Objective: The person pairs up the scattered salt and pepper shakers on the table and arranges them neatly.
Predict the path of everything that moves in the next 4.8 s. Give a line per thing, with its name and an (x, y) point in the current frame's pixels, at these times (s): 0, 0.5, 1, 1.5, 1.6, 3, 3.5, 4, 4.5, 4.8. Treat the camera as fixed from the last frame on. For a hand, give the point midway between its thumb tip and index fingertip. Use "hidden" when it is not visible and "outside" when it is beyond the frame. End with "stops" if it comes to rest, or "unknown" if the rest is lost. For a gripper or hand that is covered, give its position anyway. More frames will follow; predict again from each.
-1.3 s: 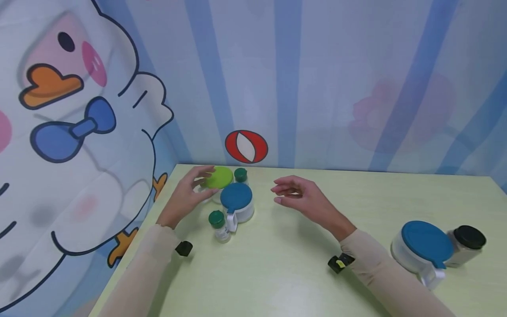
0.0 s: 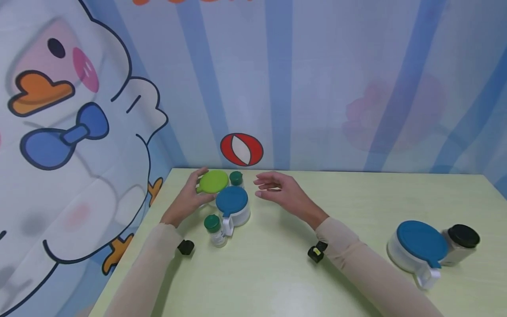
right hand: (255, 182) (250, 179) (244, 176) (238, 173) (238, 173) (235, 177) (238, 175) stops

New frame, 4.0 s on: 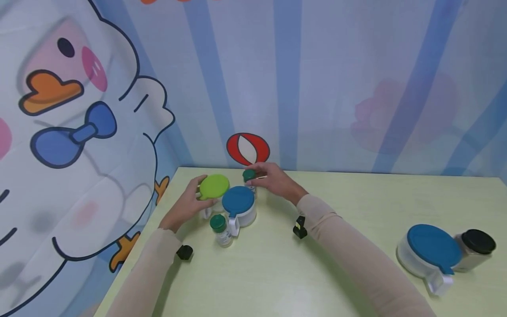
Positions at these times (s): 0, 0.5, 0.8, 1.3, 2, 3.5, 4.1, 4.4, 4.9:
white seasoning pot with lime green lid: (215, 191) (214, 192) (214, 192) (214, 192) (214, 192) (206, 183) (204, 178) (206, 175) (213, 174)
small shaker with green cap: (250, 181) (250, 182) (249, 182) (249, 182) (251, 183) (260, 185) (269, 185) (278, 186) (292, 192)
left hand: (215, 184) (215, 186) (216, 186) (217, 186) (217, 186) (209, 177) (206, 173) (207, 170) (215, 168)
right hand: (245, 176) (245, 176) (245, 176) (245, 177) (247, 177) (254, 176) (264, 178) (271, 179) (286, 184)

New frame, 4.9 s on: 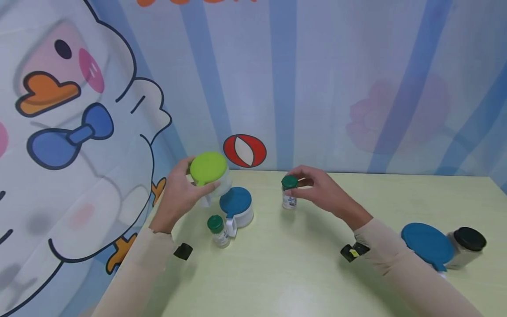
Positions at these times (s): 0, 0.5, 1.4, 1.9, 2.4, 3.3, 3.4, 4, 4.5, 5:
white seasoning pot with lime green lid: (210, 174) (223, 176) (256, 186) (268, 194) (277, 198) (303, 214) (306, 215) (322, 222) (332, 230) (341, 234)
small shaker with green cap: (289, 192) (307, 200) (333, 211) (344, 216) (352, 222) (354, 230) (355, 231) (364, 233) (370, 238) (373, 240)
left hand: (212, 169) (224, 171) (257, 181) (268, 187) (276, 192) (299, 207) (302, 208) (317, 215) (327, 223) (334, 227)
right hand: (282, 184) (299, 192) (325, 201) (336, 205) (343, 210) (344, 215) (345, 216) (352, 219) (356, 223) (360, 228)

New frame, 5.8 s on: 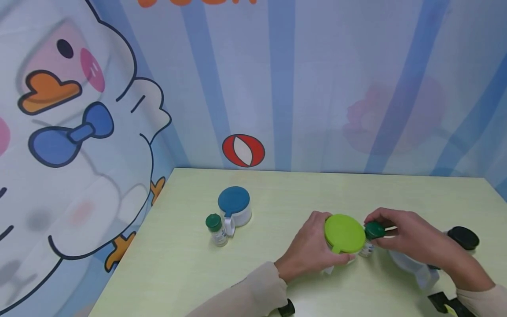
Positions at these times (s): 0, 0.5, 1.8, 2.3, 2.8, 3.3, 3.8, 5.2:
left hand: (336, 231) (338, 233) (337, 237) (338, 237) (338, 236) (337, 234) (338, 233) (310, 215)
right hand: (357, 228) (361, 231) (362, 230) (362, 226) (363, 229) (363, 228) (363, 229) (335, 213)

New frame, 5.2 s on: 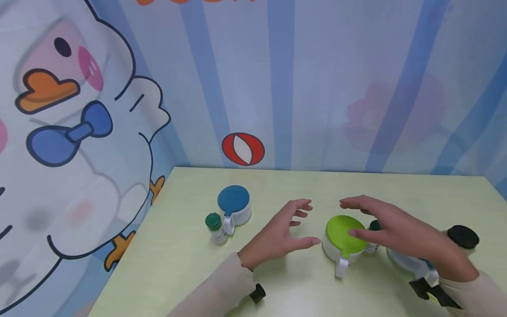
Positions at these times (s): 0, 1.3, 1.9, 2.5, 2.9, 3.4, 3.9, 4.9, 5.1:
left hand: (310, 214) (263, 191) (243, 185) (232, 185) (225, 184) (220, 184) stops
right hand: (335, 212) (281, 208) (258, 212) (243, 213) (233, 215) (225, 214) (221, 213) (215, 216) (214, 218)

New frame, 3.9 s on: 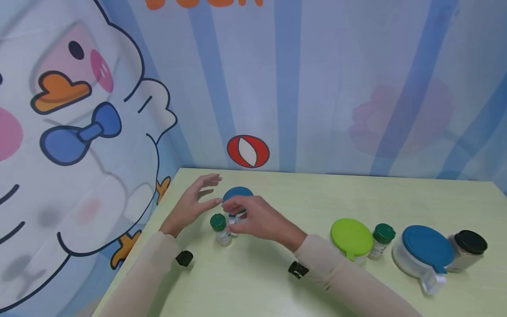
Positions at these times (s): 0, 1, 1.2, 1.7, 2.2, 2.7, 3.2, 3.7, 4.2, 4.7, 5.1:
small shaker with green cap: (221, 229) (221, 229) (220, 229) (221, 231) (225, 232) (235, 234) (246, 233) (254, 229) (261, 228) (273, 227) (283, 229)
white seasoning pot with blue lid: (238, 200) (238, 200) (238, 200) (238, 200) (238, 200) (238, 200) (241, 205) (243, 206) (242, 209) (245, 211) (251, 216)
left hand: (223, 185) (224, 187) (224, 187) (226, 190) (231, 193) (235, 195) (240, 194) (244, 196) (242, 199) (245, 201) (250, 204)
right hand: (226, 214) (220, 217) (218, 218) (219, 220) (221, 221) (230, 220) (240, 220) (248, 215) (254, 215) (266, 215) (275, 215)

